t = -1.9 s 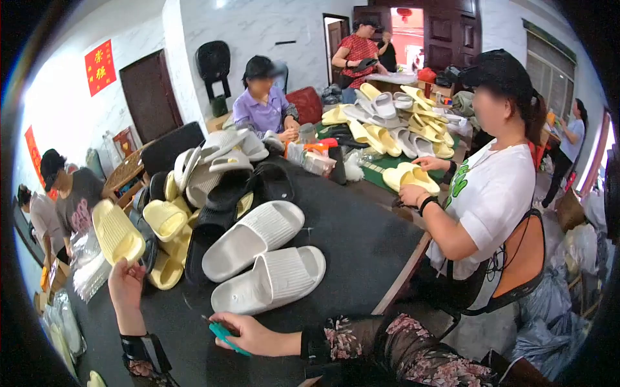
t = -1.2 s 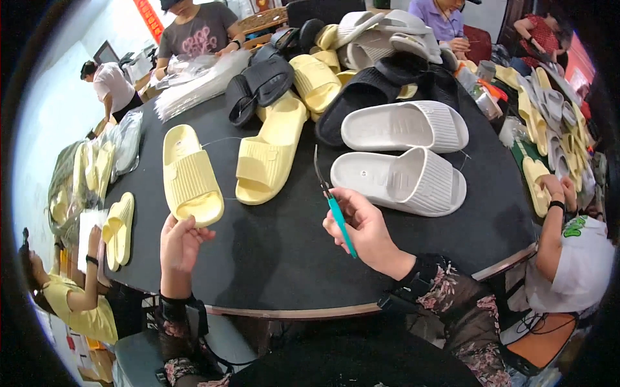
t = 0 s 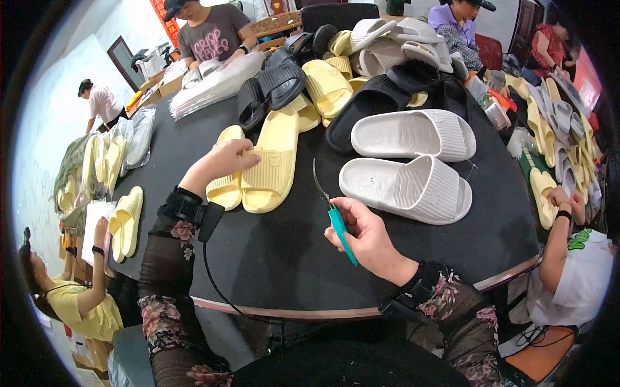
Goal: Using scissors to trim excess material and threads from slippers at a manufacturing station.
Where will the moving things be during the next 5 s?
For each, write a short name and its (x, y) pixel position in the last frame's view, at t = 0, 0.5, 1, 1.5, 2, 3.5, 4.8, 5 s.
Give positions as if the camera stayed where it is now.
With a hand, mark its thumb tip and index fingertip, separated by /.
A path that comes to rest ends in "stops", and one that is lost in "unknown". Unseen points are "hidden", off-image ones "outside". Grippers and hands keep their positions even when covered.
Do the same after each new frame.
teal-handled scissors: (335, 215) (334, 215) (332, 216) (330, 219) (329, 221) (320, 233) stops
pair of yellow slippers: (254, 166) (251, 173) (251, 192) (250, 194) (251, 191) (246, 181) (264, 185) (265, 186)
left hand: (257, 158)/(252, 149) (245, 165)/(242, 159) (241, 191)/(241, 178) (221, 161)/(230, 160) (231, 176)/(241, 163) (218, 195)/(208, 172) (242, 206)/(225, 175) (242, 208)/(226, 176)
right hand: (327, 233)/(330, 203) (327, 233)/(330, 208) (327, 234)/(328, 209) (325, 237)/(326, 210) (324, 236)/(325, 209) (320, 254)/(321, 219) (325, 249)/(328, 214) (325, 248)/(327, 216)

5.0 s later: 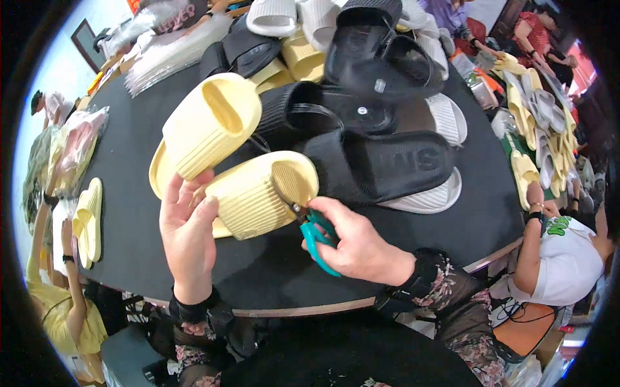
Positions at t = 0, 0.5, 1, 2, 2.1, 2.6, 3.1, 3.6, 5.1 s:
teal-handled scissors: (307, 221) (310, 222) (321, 212) (317, 216) (316, 215) (324, 208) (330, 201) (346, 204) (442, 196)
pair of yellow slippers: (234, 168) (235, 163) (230, 170) (238, 172) (238, 173) (243, 174) (246, 168) (250, 151) (505, 197)
thin plastic tag thread: (320, 110) (320, 110) (320, 110) hidden hidden hidden hidden hidden (307, 114)
left hand: (210, 200)/(187, 161) (212, 204)/(189, 165) (223, 216)/(205, 171) (225, 212)/(222, 195) (227, 214)/(223, 197) (233, 216)/(228, 203) (228, 213)/(225, 199) (211, 186)/(211, 163) (278, 123)/(284, 109)
right hand: (311, 239)/(311, 201) (310, 240)/(309, 203) (313, 236)/(317, 191) (309, 242)/(312, 197) (309, 241)/(312, 197) (314, 231)/(322, 184) (317, 226)/(325, 183) (334, 236)/(342, 179) (427, 226)/(429, 167)

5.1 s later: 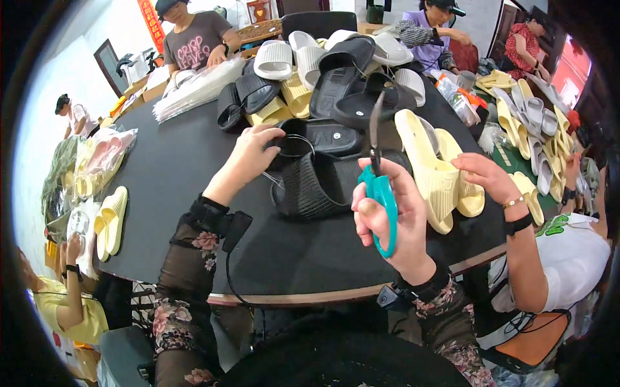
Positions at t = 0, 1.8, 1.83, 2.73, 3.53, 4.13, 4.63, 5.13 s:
teal-handled scissors: (377, 179) (294, 218) (295, 216) (308, 220) (304, 219) (317, 207) (324, 203) (316, 207)
pair of black slippers: (320, 166) (320, 166) (320, 166) (320, 166) (320, 166) (320, 166) (272, 219) (219, 213)
thin plastic tag thread: (298, 141) hidden hidden (147, 249) hidden hidden hidden hidden
left hand: (274, 147)/(279, 137) (232, 166)/(235, 164) (229, 164)/(232, 161) (135, 291)/(138, 289) (146, 295)/(141, 286) (287, 233)/(302, 204) (270, 242)/(271, 217) (219, 207)/(202, 205)
right hand: (362, 200)/(367, 161) (296, 230)/(280, 226) (296, 230)/(281, 226) (310, 230)/(298, 219) (309, 238)/(292, 223) (318, 224)/(302, 204) (327, 220)/(310, 203) (314, 225)/(300, 208)

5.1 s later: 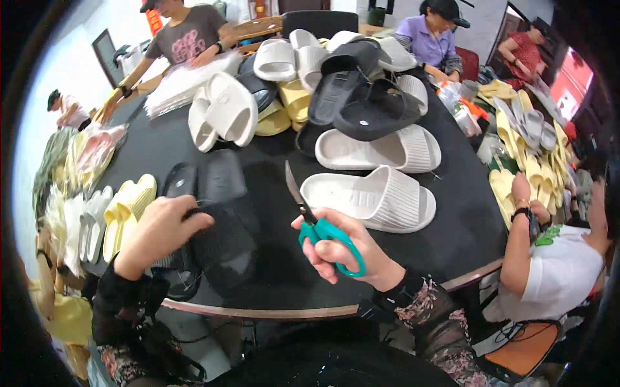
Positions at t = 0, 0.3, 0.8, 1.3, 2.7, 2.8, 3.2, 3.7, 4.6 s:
teal-handled scissors: (314, 225) (317, 211) (308, 206) (303, 218) (298, 230) (298, 230) (298, 226) (301, 224) (305, 220)
pair of black slippers: (208, 227) (225, 221) (249, 214) (216, 178) (223, 188) (224, 188) (225, 188) (228, 188) (230, 186)
left hand: (208, 220)/(190, 216) (189, 209)/(196, 215) (242, 214)/(245, 201) (202, 190)/(198, 167) (216, 212)/(204, 176) (218, 213)/(205, 175) (223, 217)/(209, 176) (228, 220)/(211, 176) (251, 235)/(239, 193)
right hand: (313, 245)/(296, 225) (315, 235)/(302, 207) (299, 236)/(294, 192) (305, 240)/(306, 203) (302, 248)/(302, 217) (303, 247)/(302, 216) (304, 243)/(303, 213) (306, 244)/(304, 212) (308, 242)/(308, 206)

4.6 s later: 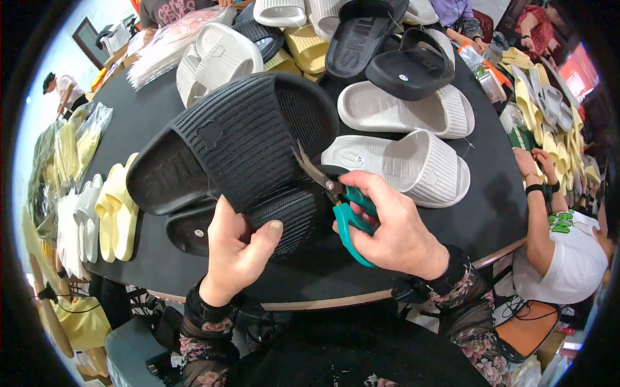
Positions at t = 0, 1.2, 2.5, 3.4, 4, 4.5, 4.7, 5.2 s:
teal-handled scissors: (340, 197) (354, 191) (350, 204) (504, 216) (489, 207) (438, 221) (429, 229) (423, 242)
pair of black slippers: (242, 160) hidden (278, 163) (499, 144) (514, 159) stops
pair of black slippers: (389, 53) (389, 53) (389, 53) (389, 53) (389, 53) (408, 40) outside outside
right hand: (343, 223)/(344, 180) (351, 216)/(358, 172) (344, 230)/(349, 183) (484, 255)/(504, 190) (473, 235)/(483, 185) (428, 250)/(432, 196) (419, 253)/(422, 198) (404, 280)/(411, 210)

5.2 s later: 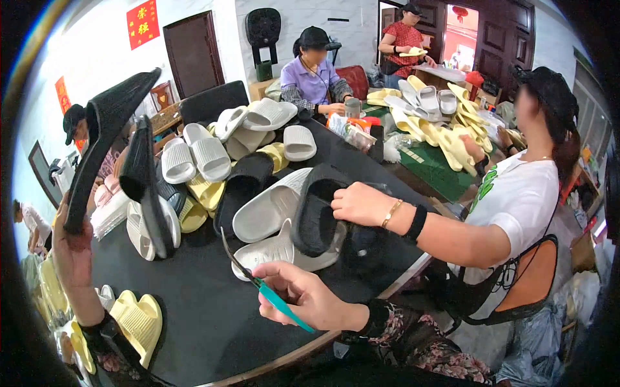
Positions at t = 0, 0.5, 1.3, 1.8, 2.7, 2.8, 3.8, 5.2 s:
teal-handled scissors: (265, 289) (260, 271) (241, 258) (253, 240) (250, 250) (247, 253) (236, 319) (232, 290)
pair of black slippers: (118, 155) (176, 252) (215, 283) (225, 280) stops
thin plastic tag thread: hidden hidden hidden hidden (200, 278) (200, 279) (196, 286) (168, 294)
left hand: (64, 207)/(70, 193) (119, 306)/(119, 281) (218, 313)/(211, 290) (212, 293)/(211, 280) (191, 286)/(194, 279) (191, 286)/(194, 278) (183, 280)/(178, 268) (158, 294)/(148, 284)
right hand: (261, 313)/(251, 276) (254, 298)/(245, 255) (235, 269)/(228, 241) (248, 254)/(248, 234) (247, 263)/(245, 244) (245, 266)/(243, 249) (237, 329)/(230, 320) (236, 303)/(224, 294)

